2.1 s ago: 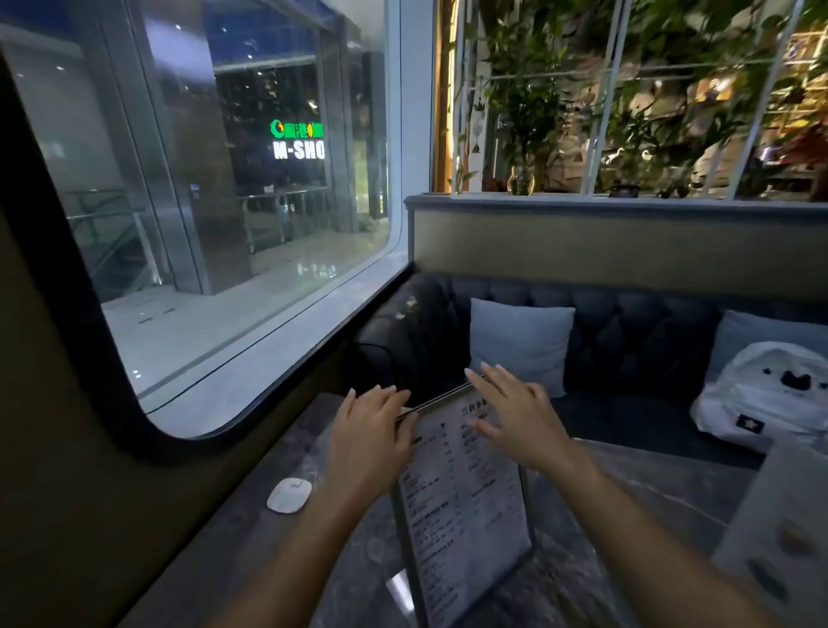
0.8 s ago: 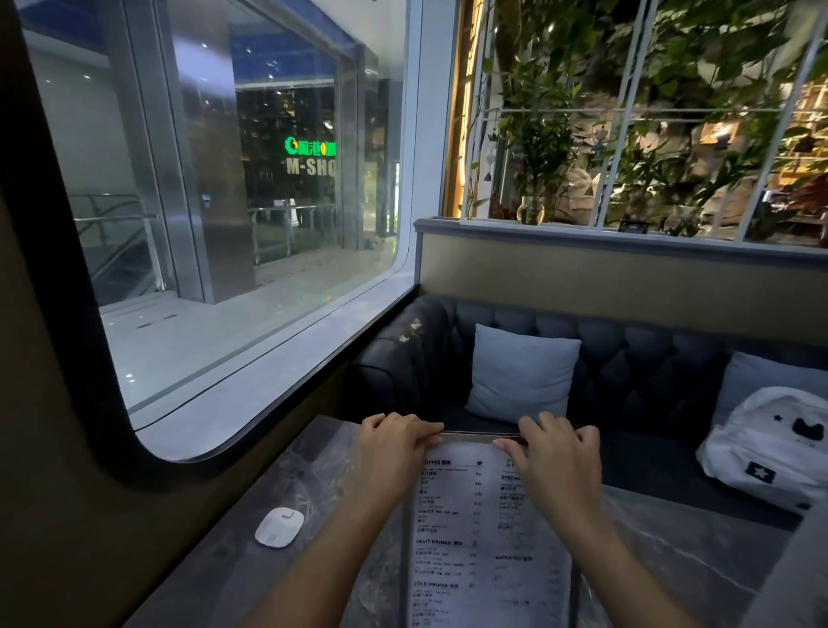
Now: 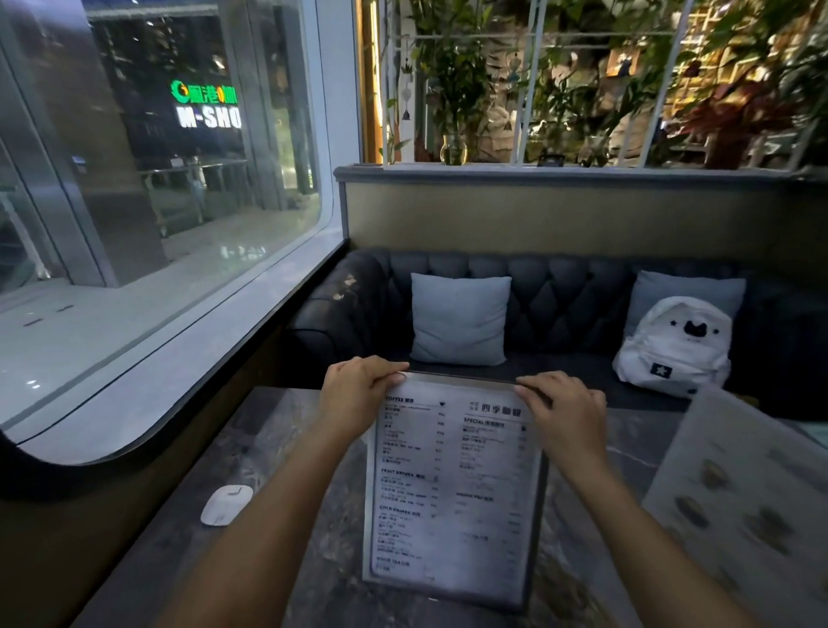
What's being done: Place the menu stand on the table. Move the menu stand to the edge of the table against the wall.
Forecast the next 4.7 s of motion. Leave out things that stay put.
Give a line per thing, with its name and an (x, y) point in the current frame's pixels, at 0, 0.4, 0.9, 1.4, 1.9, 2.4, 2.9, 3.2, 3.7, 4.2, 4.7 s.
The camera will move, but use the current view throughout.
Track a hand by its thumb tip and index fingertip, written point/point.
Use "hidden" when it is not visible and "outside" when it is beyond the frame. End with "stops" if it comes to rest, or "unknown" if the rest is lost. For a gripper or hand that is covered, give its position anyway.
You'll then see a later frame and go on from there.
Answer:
metal-framed text menu stand: (453, 492) (458, 490) (470, 483) (470, 483) (470, 483) (470, 483) (470, 483) (470, 483) (470, 483) (463, 480) (456, 479)
clear acrylic picture menu stand: (750, 511) (750, 511) (750, 511) outside (814, 546) (751, 512) (732, 505) (726, 500) stops
left hand: (401, 370)/(406, 359) (402, 370)/(406, 359) (628, 357)/(628, 354) (735, 408)/(755, 397) (708, 397)/(719, 407) (699, 401)/(715, 402) (698, 403)/(704, 395) (652, 376)/(643, 355) (452, 354)/(442, 341) (385, 393)/(382, 386) (378, 476)/(382, 472)
right hand: (518, 383)/(516, 377) (528, 378)/(527, 372) (770, 399)/(759, 393) outside outside outside outside (757, 385)/(766, 357) (555, 370)/(560, 348) (543, 405)/(547, 391) (535, 494)/(533, 494)

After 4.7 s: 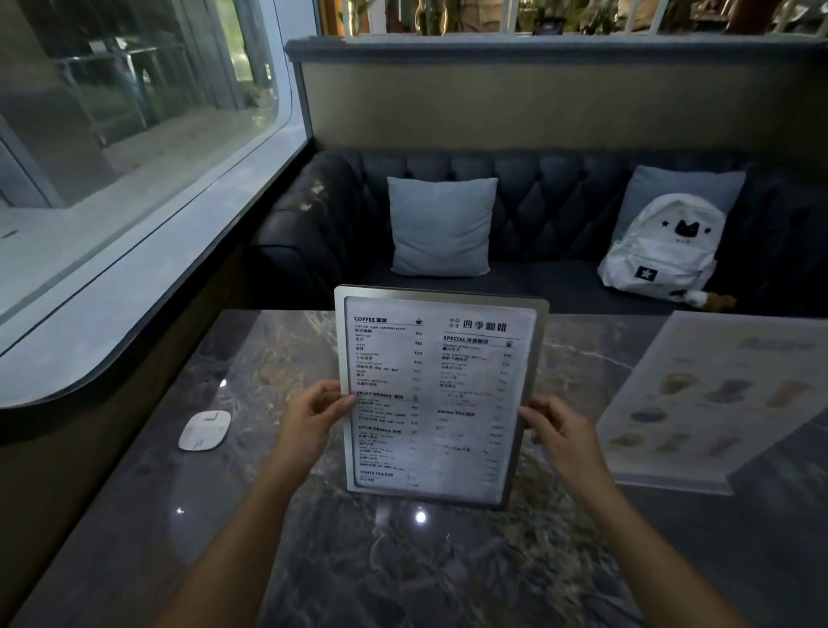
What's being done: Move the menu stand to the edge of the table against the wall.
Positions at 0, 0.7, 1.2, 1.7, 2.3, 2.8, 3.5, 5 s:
metal-framed text menu stand: (436, 399) (413, 402) (258, 440) (28, 593) outside outside outside outside
left hand: (354, 398)/(358, 394) (329, 425)/(318, 419) (159, 519)/(137, 523) outside outside outside outside outside
right hand: (518, 407)/(516, 408) (501, 405)/(495, 403) (358, 409)/(351, 412) (171, 484)/(145, 495) (91, 523)/(82, 518) (104, 546)/(103, 536) (165, 578)/(172, 568) (103, 569)/(118, 545)

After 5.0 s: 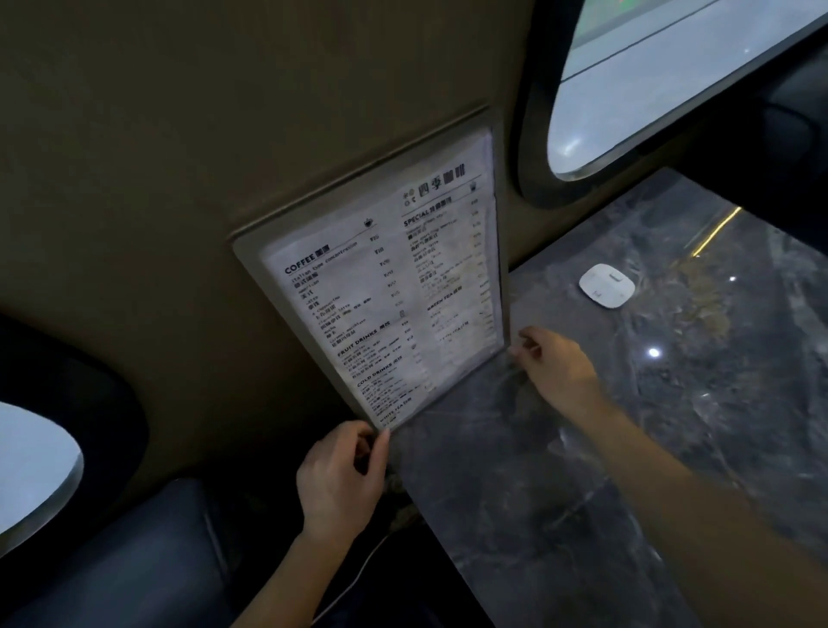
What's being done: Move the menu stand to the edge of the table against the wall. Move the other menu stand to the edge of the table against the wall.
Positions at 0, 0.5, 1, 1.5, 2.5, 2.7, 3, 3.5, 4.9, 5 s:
metal-framed text menu stand: (395, 285) (371, 300) stops
clear acrylic picture menu stand: outside outside outside outside outside outside outside outside (631, 189) (622, 184)
left hand: (389, 431)/(373, 440) (597, 438)/(567, 393) outside outside outside outside outside (696, 318)/(726, 308) (550, 196)/(552, 207) (543, 191)/(550, 206)
right hand: (513, 344)/(518, 332) (655, 418)/(683, 381) outside outside unknown

